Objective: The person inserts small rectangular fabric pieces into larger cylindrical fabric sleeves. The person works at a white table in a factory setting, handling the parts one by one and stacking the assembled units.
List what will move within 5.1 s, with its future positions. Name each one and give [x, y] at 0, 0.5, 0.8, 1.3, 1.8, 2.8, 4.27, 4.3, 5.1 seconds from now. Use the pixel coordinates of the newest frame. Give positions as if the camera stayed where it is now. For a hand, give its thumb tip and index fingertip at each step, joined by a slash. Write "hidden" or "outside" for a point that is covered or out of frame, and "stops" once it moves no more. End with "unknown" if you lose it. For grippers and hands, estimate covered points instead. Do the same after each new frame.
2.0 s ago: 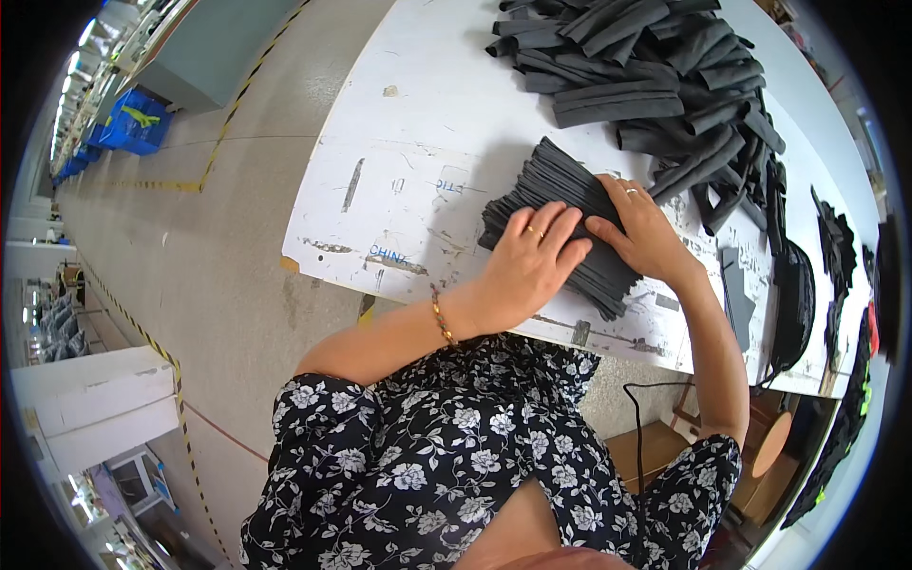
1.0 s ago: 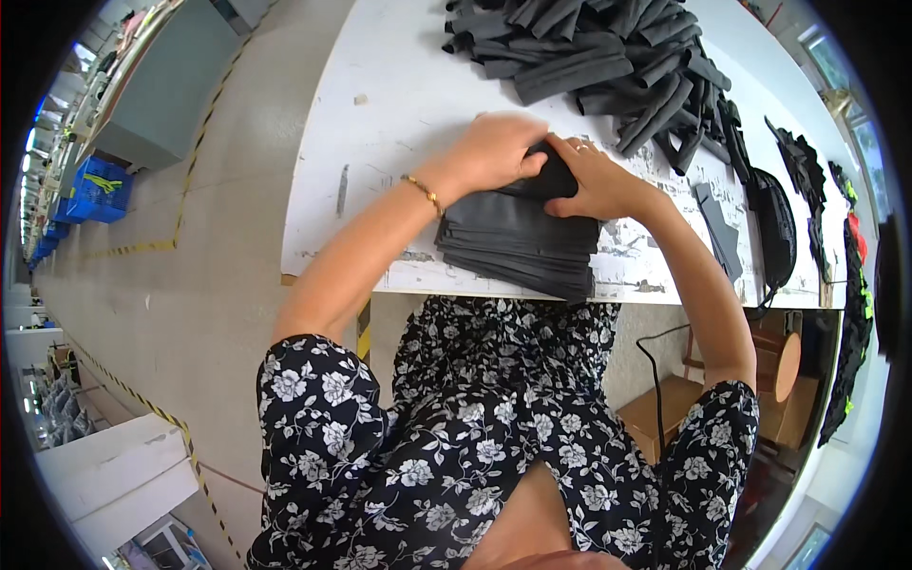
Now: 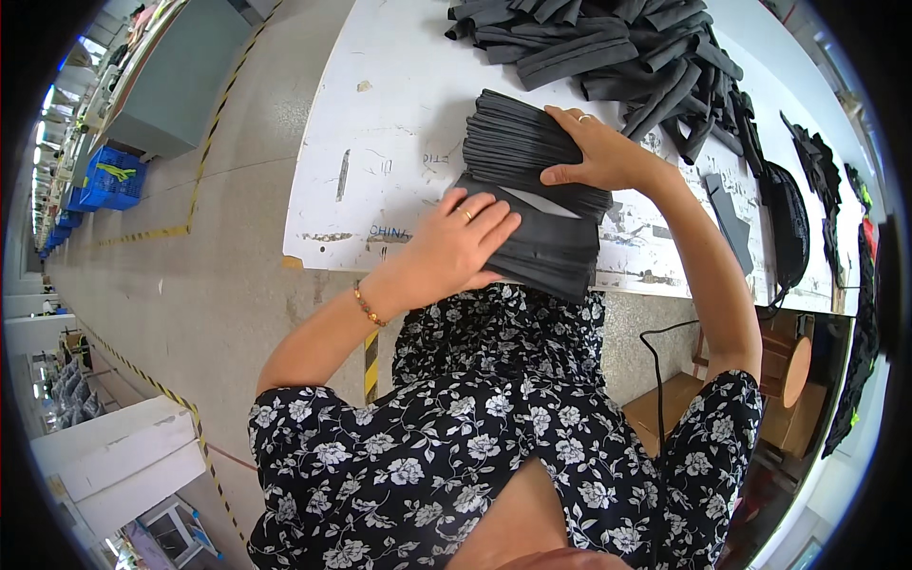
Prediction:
stack of flat dark gray fabric sleeves: [534, 192] [527, 202] [532, 210] [553, 159] [555, 155] [552, 154] [565, 143] stops
left hand: [492, 280]/[518, 219] [480, 264]/[526, 215] [485, 238]/[533, 203] [501, 185]/[542, 156] [505, 161]/[557, 138] [505, 162]/[538, 150] [517, 140]/[571, 116] stops
right hand: [545, 181]/[554, 108] [566, 195]/[551, 113] [577, 163]/[557, 98] [585, 178]/[571, 112] [576, 167]/[584, 105] [570, 195]/[573, 102] [593, 200]/[579, 105] [592, 200]/[580, 105] [584, 190]/[581, 106]

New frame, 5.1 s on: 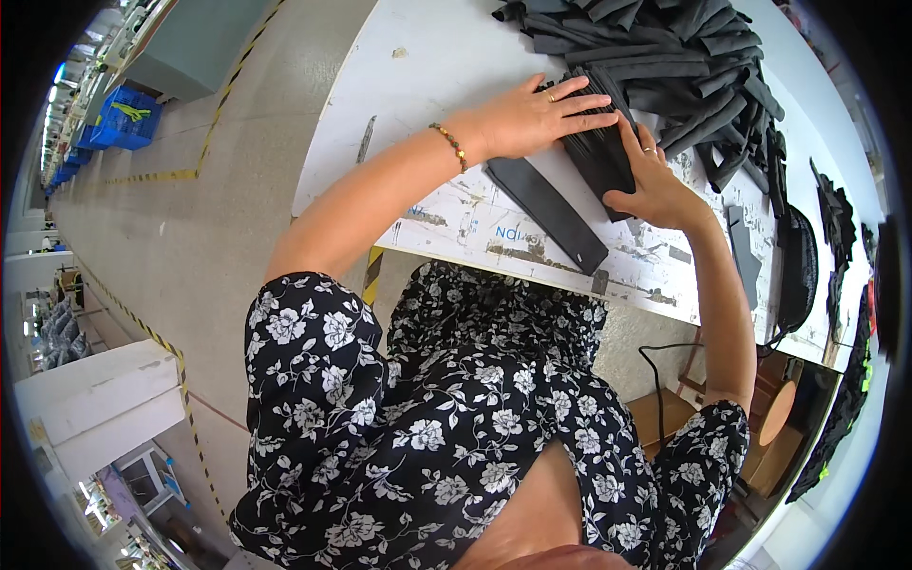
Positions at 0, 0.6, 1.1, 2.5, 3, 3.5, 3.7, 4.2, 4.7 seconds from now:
stack of flat dark gray fabric sleeves: [598, 145] [601, 145] [586, 140] [581, 153] [562, 182] stops
left hand: [556, 138]/[613, 121] [579, 164]/[622, 122] [525, 223]/[547, 195] [550, 186]/[570, 102] [543, 257]/[566, 202] stops
right hand: [610, 197]/[622, 114] [603, 199]/[626, 114] [602, 184]/[617, 107] [601, 213]/[612, 119] [575, 224]/[612, 121] [589, 197]/[604, 126] [594, 190]/[604, 126] [589, 193]/[600, 132] [584, 195]/[604, 130]

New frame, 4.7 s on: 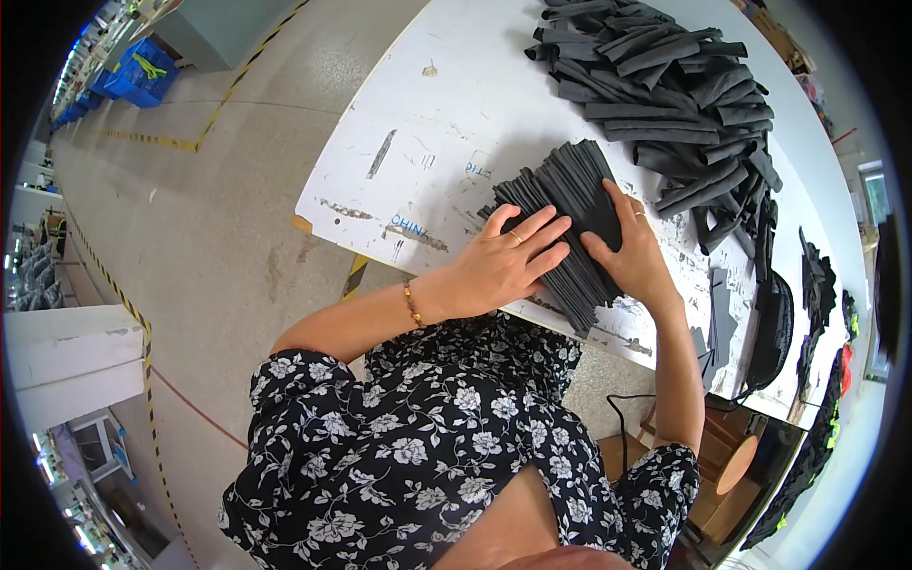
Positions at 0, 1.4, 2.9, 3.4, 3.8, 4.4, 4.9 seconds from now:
stack of flat dark gray fabric sleeves: [564, 231] [572, 226] [565, 218] [565, 225] [577, 222] [582, 209] [566, 181]
left hand: [536, 290]/[563, 251] [538, 283]/[574, 240] [532, 280]/[571, 244] [555, 266]/[589, 209] [543, 246]/[602, 168] [530, 261]/[497, 160] [566, 257]/[564, 157]
right hand: [582, 242]/[611, 182] [595, 243]/[617, 187] [584, 222]/[597, 168] [552, 282]/[592, 191] [596, 268]/[603, 180] [592, 272]/[624, 179] [519, 268]/[591, 168]

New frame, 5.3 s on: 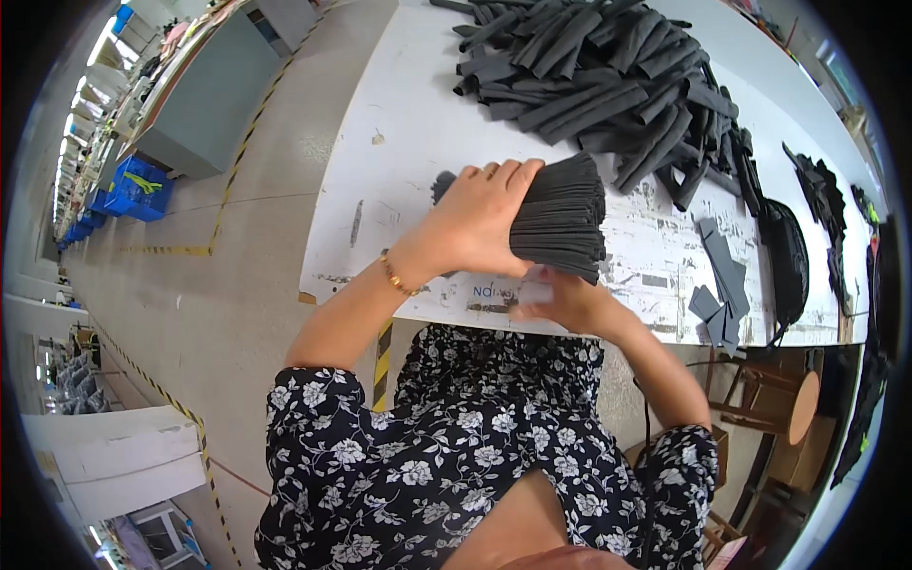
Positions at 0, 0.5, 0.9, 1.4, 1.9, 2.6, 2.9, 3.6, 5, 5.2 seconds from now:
stack of flat dark gray fabric sleeves: [539, 217] [533, 238] [510, 247] [527, 250] [536, 254] [527, 254] [523, 258] [518, 263] [530, 243] [529, 243]
left hand: [527, 265]/[531, 166] [537, 284]/[532, 187] [476, 300]/[491, 195] [484, 291]/[476, 187] [485, 285]/[483, 197] [504, 306]/[520, 257] [504, 312]/[525, 279] [498, 304]/[528, 272] [505, 274]/[541, 197] [500, 265]/[539, 190]
right hand: [517, 316]/[523, 260] [546, 237]/[568, 164] [511, 261]/[538, 195] [466, 264]/[488, 186] [510, 175]/[521, 157] [518, 212]/[532, 188] [516, 220]/[529, 183] [545, 262]/[530, 203] [530, 291]/[552, 195] [530, 295]/[550, 201]

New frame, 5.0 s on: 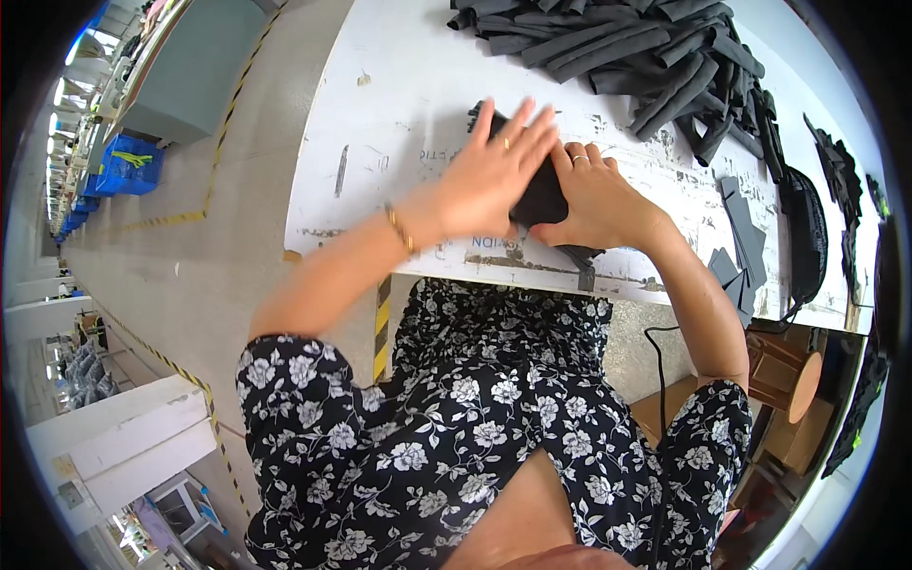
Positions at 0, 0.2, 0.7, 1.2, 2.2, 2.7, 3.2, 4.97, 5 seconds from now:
stack of flat dark gray fabric sleeves: [537, 188] [535, 189] [455, 114] outside outside outside outside stops
pile of loose gray fabric tubes: [627, 54] [627, 54] [627, 54] [627, 54] [627, 54] [627, 54] [571, 4] [668, 83] [665, 84]
left hand: [509, 222]/[551, 138] [504, 212]/[548, 130] [442, 141]/[450, 59] [451, 104]/[416, 69] [468, 115]/[449, 84] [465, 113]/[446, 84] [462, 110]/[444, 78] [422, 80]/[410, 52] [417, 82]/[406, 53]
right hand: [537, 241]/[563, 137] [537, 246]/[561, 143] [485, 140]/[472, 82] [412, 5]/outside outside outside outside [710, 419]/[707, 417] [663, 428]/[660, 426]

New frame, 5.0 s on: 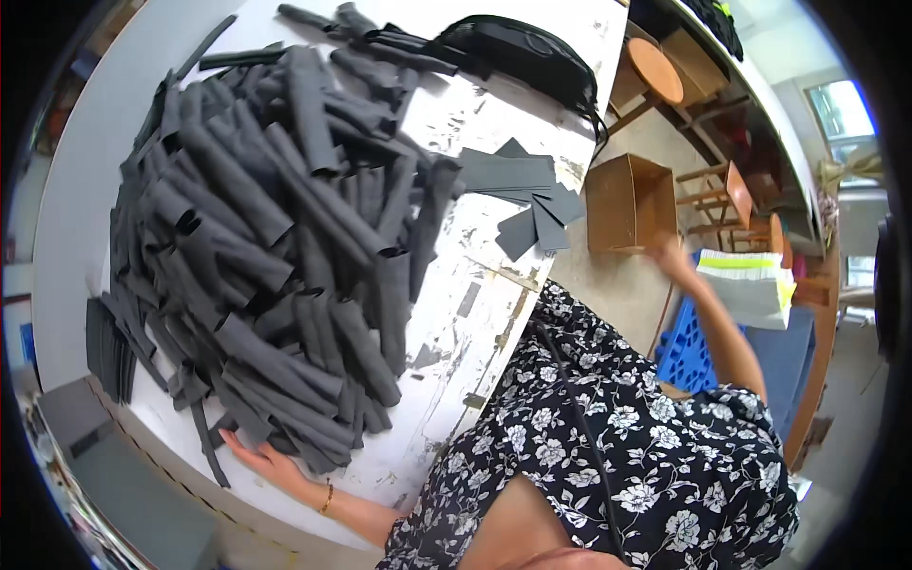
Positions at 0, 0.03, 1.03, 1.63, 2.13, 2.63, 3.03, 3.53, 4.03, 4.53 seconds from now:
pile of loose gray fabric tubes: [271, 249] [269, 251] [235, 233] stops
red plastic bag: hidden hidden hidden hidden hidden [544, 191] [544, 191] [560, 200] [589, 241] [529, 269]
left hand: [246, 442]/[218, 433] [247, 446]/[220, 437] [329, 452]/[297, 468] [378, 489]/[349, 510] [462, 414]/[450, 390] [538, 303]/[560, 250] [526, 313]/[551, 275] [536, 303]/[564, 267] [527, 301]/[555, 257] [526, 303]/[552, 260]
right hand: [642, 253]/[639, 251] [621, 295]/[619, 292] [839, 259]/[843, 249] [556, 375]/[537, 366] [631, 157]/[622, 145] [515, 195]/[524, 174] [470, 180]/[472, 157] [515, 189]/[512, 181] [572, 259]/[569, 256] [521, 297]/[521, 289]

